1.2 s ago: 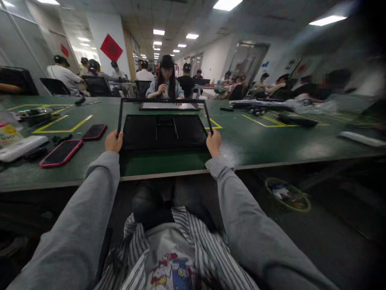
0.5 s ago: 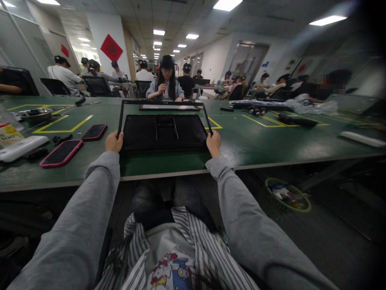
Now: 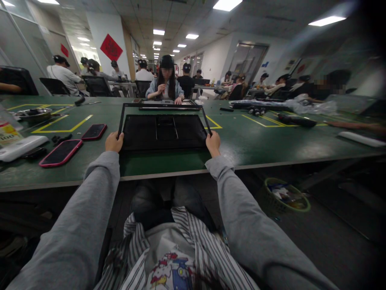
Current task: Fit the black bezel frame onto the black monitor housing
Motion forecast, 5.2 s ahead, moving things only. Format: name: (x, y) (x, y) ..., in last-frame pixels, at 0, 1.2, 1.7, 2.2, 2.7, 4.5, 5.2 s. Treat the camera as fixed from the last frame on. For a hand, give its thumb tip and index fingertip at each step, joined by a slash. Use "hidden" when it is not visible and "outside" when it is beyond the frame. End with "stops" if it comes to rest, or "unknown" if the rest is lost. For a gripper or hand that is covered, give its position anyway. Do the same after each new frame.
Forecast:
black rectangular bezel frame: (163, 126) (163, 128) (164, 128) (164, 129) (164, 129) (164, 113) (165, 114)
left hand: (122, 134)/(122, 133) (123, 135)/(123, 135) (123, 135)/(123, 135) (123, 135)/(123, 136) (123, 136)/(123, 136) (118, 126)/(115, 120) (117, 127)/(113, 122)
right hand: (209, 135)/(209, 132) (209, 135)/(208, 133) (210, 135)/(208, 133) (209, 135)/(209, 133) (209, 135)/(208, 133) (217, 128)/(218, 122) (217, 128)/(217, 122)

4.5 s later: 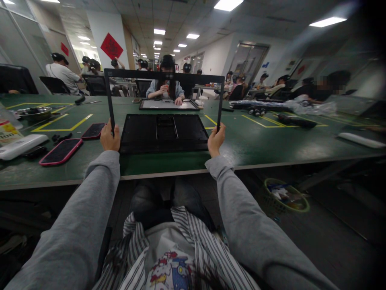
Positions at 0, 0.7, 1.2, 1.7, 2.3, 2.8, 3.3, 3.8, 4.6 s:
left hand: (118, 125)/(115, 119) (117, 127)/(114, 121) (118, 126)/(116, 121) (119, 128)/(119, 126) (120, 130)/(122, 131) stops

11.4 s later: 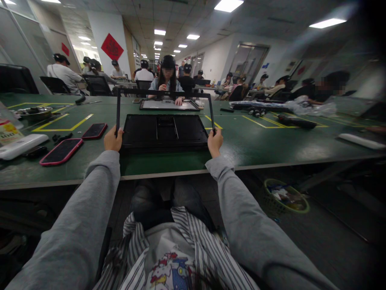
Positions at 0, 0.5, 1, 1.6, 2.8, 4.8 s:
black rectangular bezel frame: (165, 119) (165, 119) (164, 124) (163, 131) (163, 130) (164, 114)
left hand: (121, 129)/(121, 127) (121, 129)/(121, 128) (122, 133)/(122, 131) (124, 136)/(122, 136) (123, 135)/(121, 136) (117, 126)/(113, 119)
right hand: (213, 132)/(214, 128) (213, 132)/(214, 128) (211, 134)/(211, 130) (208, 137)/(208, 134) (208, 136)/(208, 133) (216, 128)/(218, 121)

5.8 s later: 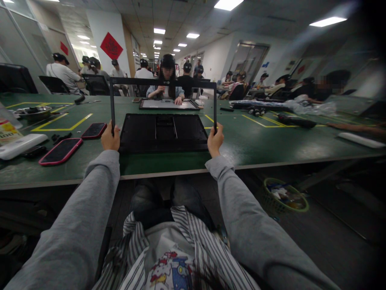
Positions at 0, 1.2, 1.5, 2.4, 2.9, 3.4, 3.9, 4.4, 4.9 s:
black rectangular bezel frame: (163, 116) (163, 122) (163, 122) (163, 123) stops
left hand: (116, 127)/(114, 122) (120, 131)/(119, 128) (120, 131)/(121, 130) (121, 132)/(122, 134) stops
right hand: (215, 128)/(216, 122) (211, 131)/(211, 127) (210, 131)/(211, 128) stops

